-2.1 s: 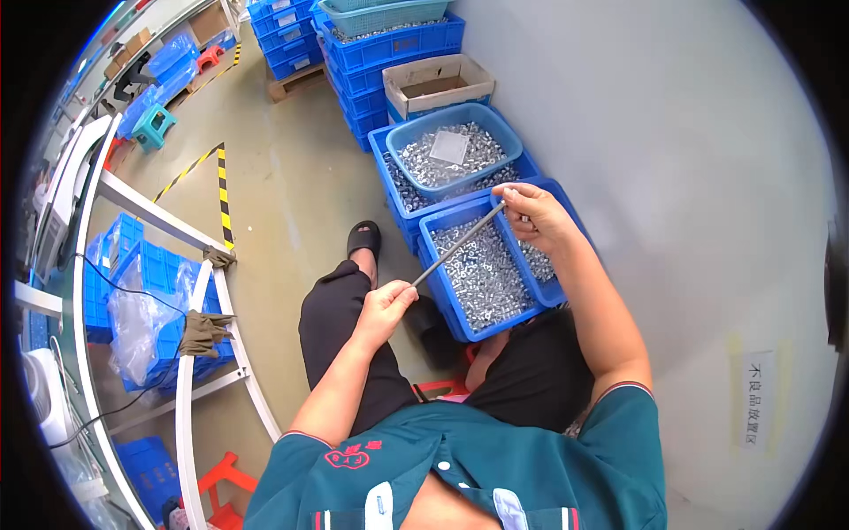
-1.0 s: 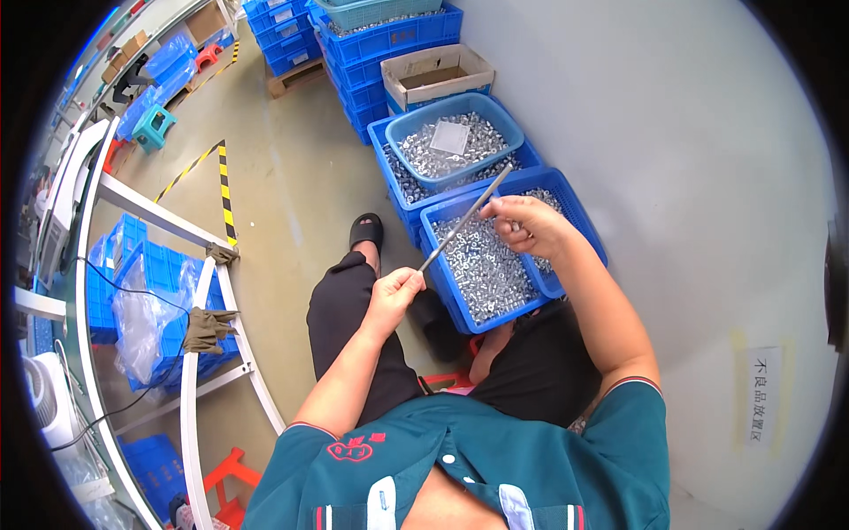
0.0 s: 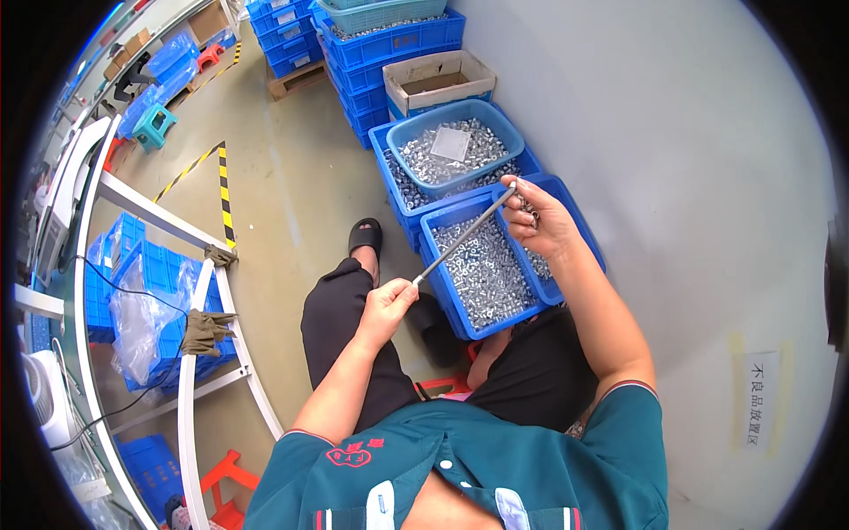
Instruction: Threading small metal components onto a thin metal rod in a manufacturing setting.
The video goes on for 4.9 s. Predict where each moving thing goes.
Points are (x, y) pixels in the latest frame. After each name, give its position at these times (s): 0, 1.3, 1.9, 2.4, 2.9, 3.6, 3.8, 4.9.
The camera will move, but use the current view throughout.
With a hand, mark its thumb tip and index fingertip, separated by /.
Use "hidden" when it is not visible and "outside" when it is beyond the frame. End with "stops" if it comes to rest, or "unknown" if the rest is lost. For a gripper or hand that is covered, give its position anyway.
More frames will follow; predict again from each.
right hand: (521, 183)/(505, 181) (523, 179)/(513, 187) (515, 195)/(500, 198) (526, 182)/(508, 183) (506, 197)/(487, 198) (534, 176)/(526, 189) (523, 183)/(516, 193) (518, 188)/(514, 192)

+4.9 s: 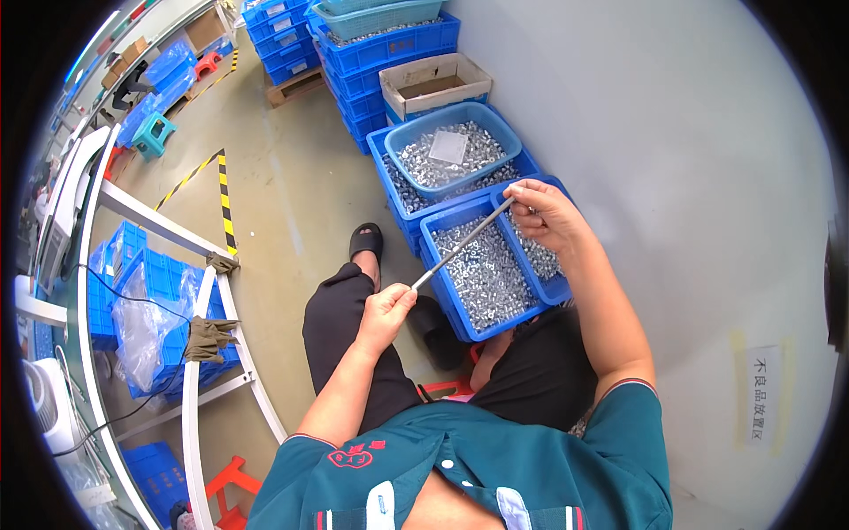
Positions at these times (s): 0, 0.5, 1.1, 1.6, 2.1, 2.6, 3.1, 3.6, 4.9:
handful of small metal nuts: (531, 211) (524, 220) (516, 230) (519, 223) (526, 212) (523, 211) (520, 210) (517, 208) (523, 202)
right hand: (516, 190)/(511, 194) (482, 216)/(482, 222) (508, 205)/(503, 217) (506, 208)/(500, 202) (518, 193)/(514, 187) (520, 191)/(515, 188) (514, 187)/(506, 191) (516, 182)/(499, 188) (521, 180)/(508, 182)

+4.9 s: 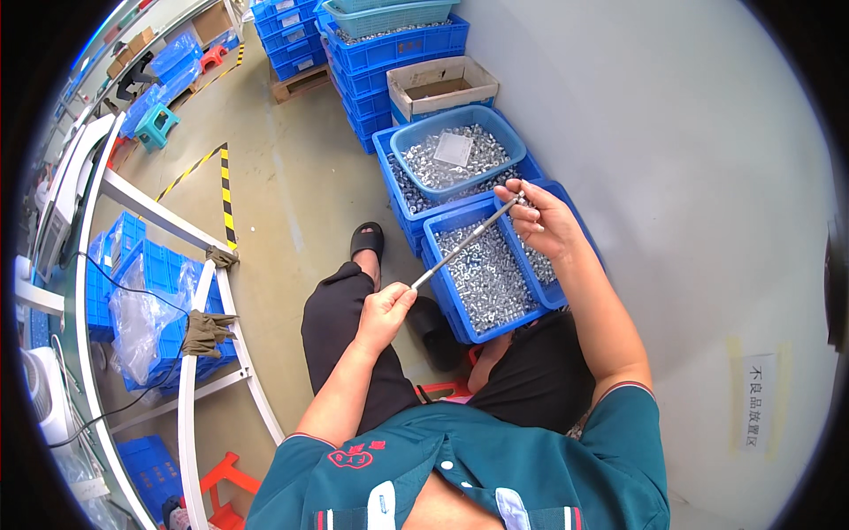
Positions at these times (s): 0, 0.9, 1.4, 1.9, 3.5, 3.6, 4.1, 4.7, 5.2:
handful of small metal nuts: (528, 205) (520, 212) (519, 211) hidden hidden hidden hidden (511, 229) (518, 214)
right hand: (526, 184)/(513, 185) (521, 182)/(505, 188) (519, 183)/(507, 188) (503, 195)/(495, 203) (503, 184)/(509, 199) (502, 185)/(509, 199) (507, 193)/(507, 200) (503, 207)/(499, 215) (519, 194)/(509, 198)

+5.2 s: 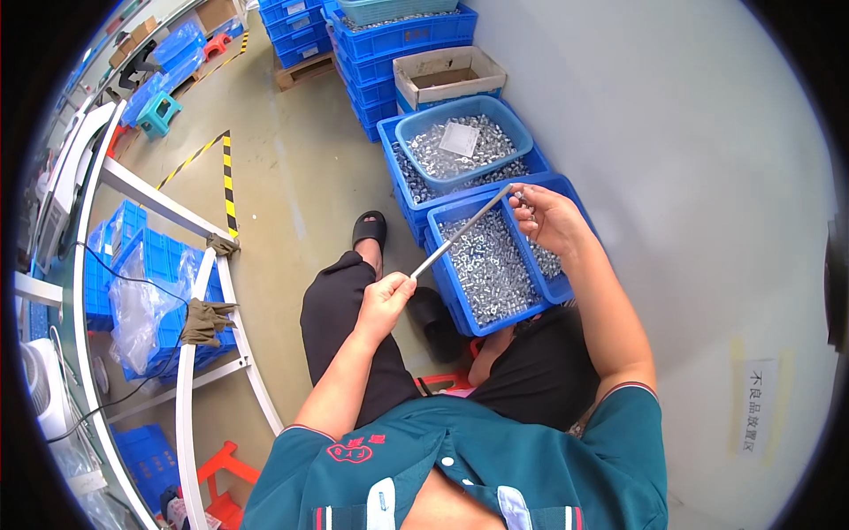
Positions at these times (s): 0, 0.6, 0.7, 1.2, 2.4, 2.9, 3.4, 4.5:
handful of small metal nuts: (525, 207) (530, 206) (528, 203) (529, 192) (537, 207) (524, 215) (512, 221) hidden
right hand: (526, 187)/(516, 190) (527, 185)/(516, 178) (524, 185)/(513, 177) (524, 186)/(516, 185) (530, 179)/(521, 191) (502, 204)/(494, 210) (508, 206)/(501, 200) (476, 220)/(477, 224)

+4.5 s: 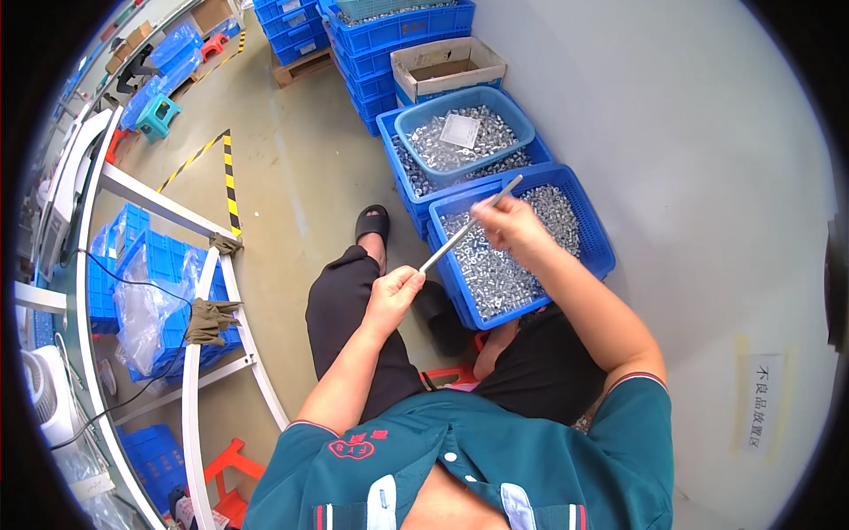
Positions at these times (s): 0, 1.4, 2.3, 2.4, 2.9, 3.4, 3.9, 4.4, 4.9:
thin metal rod: (470, 224) (473, 232) (468, 220) (465, 218) (461, 223) (474, 236) (467, 233) (474, 231) (472, 246)
handful of small metal nuts: hidden (519, 198) (515, 198) (515, 198) (513, 198) (536, 197) hidden hidden hidden
right hand: (478, 212)/(479, 216) (525, 178)/(516, 172) (502, 183)/(492, 194) (483, 200)/(479, 214) (515, 193)/(510, 182) (527, 171)/(524, 177) (498, 192)/(495, 188) (534, 171)/(524, 163) (519, 200)/(500, 187)

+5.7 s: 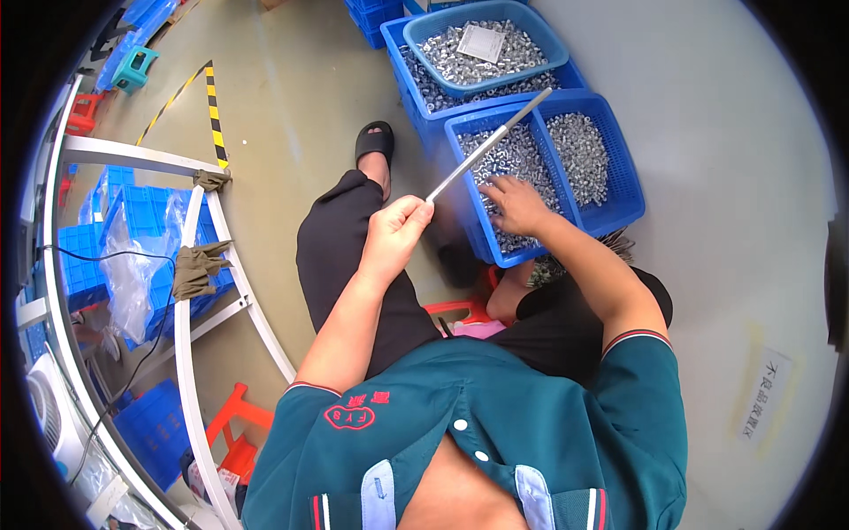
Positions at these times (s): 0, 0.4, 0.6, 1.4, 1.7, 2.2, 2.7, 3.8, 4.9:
thin metal rod: (488, 144) (497, 151) (495, 150) (493, 150) (493, 147) (493, 156) (514, 160) (504, 126) (500, 142)
handful of small metal nuts: hidden hidden (492, 189) (516, 168) (520, 160) (578, 139) (615, 153) (578, 116) (579, 141)
left hand: (432, 206)/(430, 220) (434, 212)/(433, 224) (435, 210)/(433, 224) (438, 208)/(436, 222) (437, 206)/(435, 220) (429, 211)/(426, 221) (436, 215)/(432, 223) (442, 192)/(445, 202) (435, 201)/(433, 211)
right hand: (496, 214)/(485, 183) (492, 193)/(487, 185) (489, 185)/(495, 180) (522, 148)/(514, 151) (525, 137)/(514, 143) (581, 106)/(563, 111) (610, 115)/(592, 123) (576, 89)/(558, 92) (567, 104)/(562, 109)

